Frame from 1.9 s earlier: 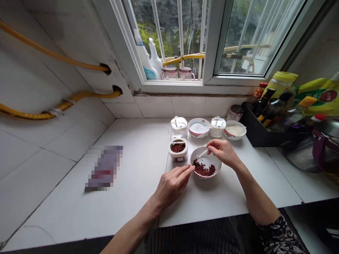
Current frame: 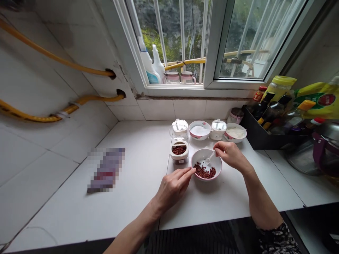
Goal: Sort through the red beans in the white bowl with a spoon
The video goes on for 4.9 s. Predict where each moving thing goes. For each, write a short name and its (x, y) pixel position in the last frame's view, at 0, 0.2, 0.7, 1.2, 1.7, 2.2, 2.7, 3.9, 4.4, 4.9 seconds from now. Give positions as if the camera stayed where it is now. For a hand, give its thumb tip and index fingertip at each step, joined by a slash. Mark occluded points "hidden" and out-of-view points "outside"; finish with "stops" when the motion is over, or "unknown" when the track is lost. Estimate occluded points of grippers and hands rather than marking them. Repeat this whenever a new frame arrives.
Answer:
small white plastic spoon: (210, 157) (205, 160) (206, 158) (206, 157) (204, 158) (205, 155) (188, 146) (204, 155) (194, 142) (207, 148)
right hand: (216, 149)/(213, 153) (210, 152)/(208, 157) (211, 149)/(210, 153) (211, 149)/(210, 152) (208, 150)/(207, 153) (210, 147)/(210, 149) (196, 145)/(192, 146) (209, 147)/(210, 149) (203, 138)/(202, 139) (214, 143)/(211, 144)

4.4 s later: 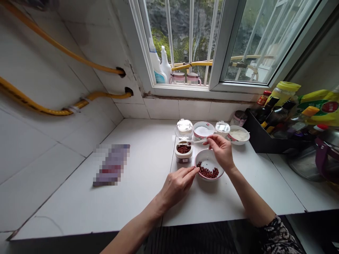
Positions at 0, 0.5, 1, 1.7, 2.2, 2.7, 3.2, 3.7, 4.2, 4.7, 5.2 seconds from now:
small white plastic spoon: (198, 142) (211, 149) (206, 160) (206, 160) (208, 157) (209, 154) (195, 139) (207, 148) (205, 157) (207, 156) (196, 140)
right hand: (207, 138)/(206, 139) (218, 144)/(215, 145) (212, 153)/(210, 157) (211, 151)/(210, 155) (213, 149)/(213, 152) (214, 147)/(215, 149) (204, 136)/(202, 137) (215, 142)/(212, 145) (210, 150)/(209, 152) (211, 148)/(211, 150) (205, 139)/(202, 139)

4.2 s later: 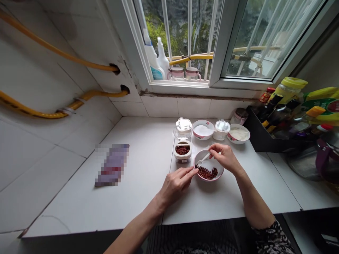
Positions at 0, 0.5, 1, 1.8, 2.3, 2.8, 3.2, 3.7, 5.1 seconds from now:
small white plastic spoon: (204, 158) (206, 157) (195, 142) (204, 160) (206, 159) (203, 144) (191, 144) (210, 156) (207, 157)
right hand: (210, 150)/(208, 153) (210, 149)/(211, 151) (204, 141)/(202, 141) (210, 153)/(208, 157) (210, 150)/(210, 153) (209, 139)/(209, 141) (199, 145)/(195, 147) (216, 152)/(212, 155) (213, 150)/(211, 152)

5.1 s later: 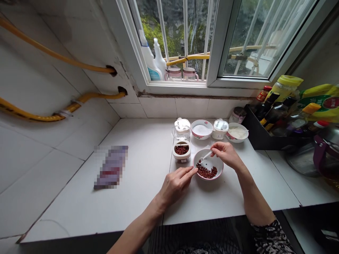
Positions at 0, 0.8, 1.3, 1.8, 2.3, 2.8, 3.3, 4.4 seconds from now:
small white plastic spoon: (206, 156) (206, 154) (191, 144) (211, 153) (205, 157) (204, 149) (190, 145) (204, 159)
right hand: (211, 149)/(210, 151) (211, 148)/(212, 149) (197, 143)/(193, 145) (217, 147)/(214, 150) (211, 149)/(209, 152) (210, 142)/(210, 144) (199, 145)/(195, 147) (210, 151)/(208, 154)

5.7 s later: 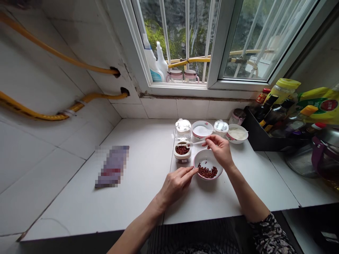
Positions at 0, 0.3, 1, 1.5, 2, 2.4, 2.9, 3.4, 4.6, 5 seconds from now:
small white plastic spoon: (197, 143) (191, 144) (205, 158) (205, 160) (205, 150) (193, 145) (208, 160) (206, 158) (205, 151) (190, 145)
right hand: (206, 139)/(205, 140) (199, 144)/(195, 147) (210, 152)/(209, 156) (210, 152)/(210, 154) (211, 143)/(212, 144) (202, 145)/(198, 147) (212, 154)/(210, 158) (213, 152)/(211, 154) (211, 145)/(212, 146) (197, 144)/(193, 146)

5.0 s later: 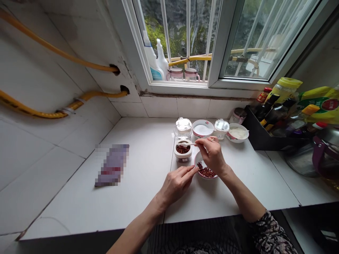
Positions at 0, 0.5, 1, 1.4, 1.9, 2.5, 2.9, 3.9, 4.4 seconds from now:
small white plastic spoon: (190, 144) (208, 155) (207, 157) (208, 155) (200, 142) (209, 153) (204, 161) stops
right hand: (197, 143)/(194, 145) (215, 150)/(212, 152) (212, 149)/(211, 152) (212, 148)/(212, 150) (207, 137)/(207, 139) (213, 147)/(211, 150) (208, 152)/(207, 156) (211, 151)/(210, 153) (210, 151)/(210, 153)

